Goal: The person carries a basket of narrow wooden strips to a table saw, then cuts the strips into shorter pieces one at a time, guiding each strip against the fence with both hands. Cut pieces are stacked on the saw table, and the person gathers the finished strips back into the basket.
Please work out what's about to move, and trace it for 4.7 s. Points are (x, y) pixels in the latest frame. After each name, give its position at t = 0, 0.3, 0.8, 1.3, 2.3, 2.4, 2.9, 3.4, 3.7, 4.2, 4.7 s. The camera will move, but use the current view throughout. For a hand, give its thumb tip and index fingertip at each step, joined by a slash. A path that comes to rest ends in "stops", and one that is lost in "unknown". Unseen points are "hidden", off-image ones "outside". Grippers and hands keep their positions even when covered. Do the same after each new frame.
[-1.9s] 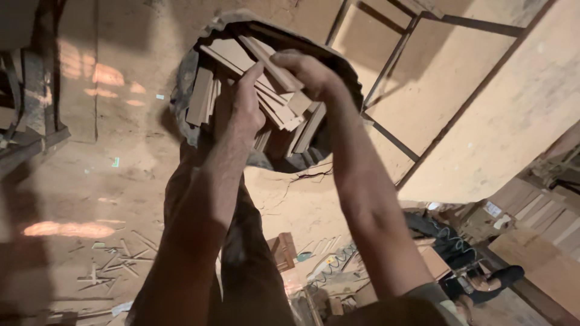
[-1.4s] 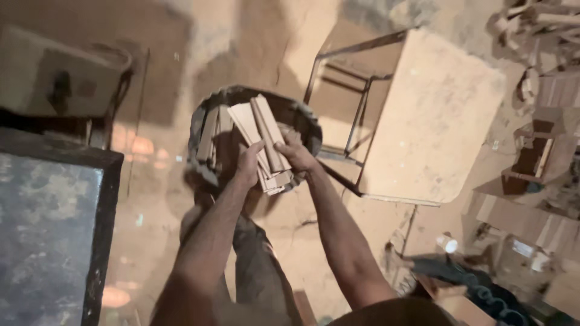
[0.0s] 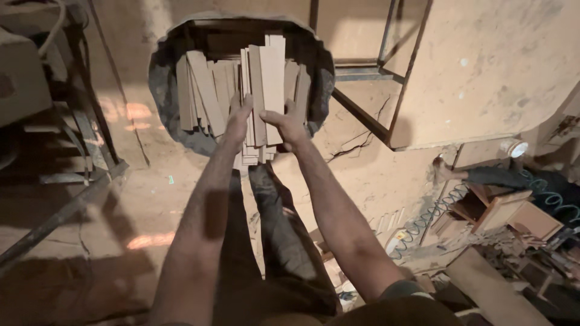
bundle of wooden strips: (262, 101) (259, 99) (272, 179) outside outside outside outside outside outside outside outside
left hand: (250, 85)/(244, 80) (255, 86)/(271, 93) (274, 192)/(255, 163) outside outside outside outside outside outside outside outside
right hand: (256, 109)/(262, 93) (256, 111)/(254, 92) (284, 223)/(273, 178) outside outside outside outside outside outside outside outside

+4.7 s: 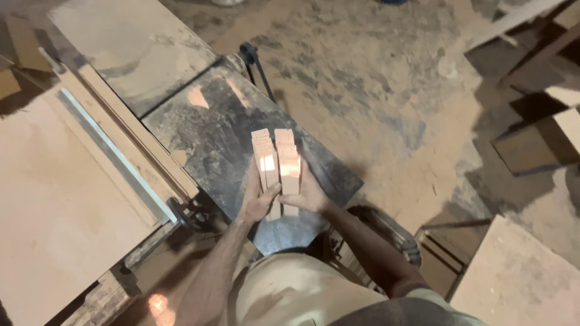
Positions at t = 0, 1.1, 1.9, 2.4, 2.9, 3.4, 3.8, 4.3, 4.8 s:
bundle of wooden strips: (277, 172) (293, 177) (300, 177) (299, 172) (304, 173) (313, 179) (313, 186) (296, 176) (288, 170)
narrow wooden strip: hidden (271, 180) (150, 201) (164, 195) (165, 197) (138, 167) (106, 127) hidden hidden
narrow wooden strip: hidden hidden hidden hidden hidden hidden hidden (272, 178) (187, 165)
left hand: (280, 183)/(263, 151) (277, 186)/(269, 189) (157, 212)/(159, 213) (159, 202)/(161, 192) (180, 213)/(160, 186) (153, 183)/(134, 157) (111, 134)/(97, 119) (276, 178)/(276, 182) (188, 175)/(183, 178)
right hand: (282, 198)/(293, 154) (280, 199)/(312, 157) (282, 200)/(314, 153) (284, 194)/(312, 149) (292, 200)/(317, 153) (305, 211)/(329, 161) (302, 215)/(332, 164) (281, 202)/(311, 152) (270, 194)/(299, 152)

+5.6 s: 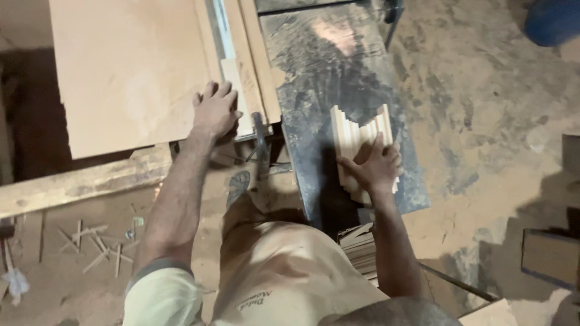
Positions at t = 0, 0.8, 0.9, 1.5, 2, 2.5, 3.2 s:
bundle of wooden strips: (363, 152) (366, 165) (366, 167) (359, 167) (364, 159) (361, 156) (368, 164)
narrow wooden strip: (237, 97) (227, 59) (222, 39) hidden hidden hidden hidden
narrow wooden strip: hidden hidden hidden hidden (324, 146) (220, 113) (243, 114)
left hand: (240, 115)/(235, 94) (234, 87)/(229, 52) (229, 68)/(224, 33) (277, 51)/(280, 50) (327, 140)/(326, 143) (225, 103)/(220, 106) (246, 134)/(244, 106)
right hand: (339, 161)/(382, 133) (347, 186)/(388, 151) (347, 190)/(388, 155) (339, 183)/(387, 154) (337, 170)/(380, 141) (337, 165)/(380, 134) (345, 175)/(387, 142)

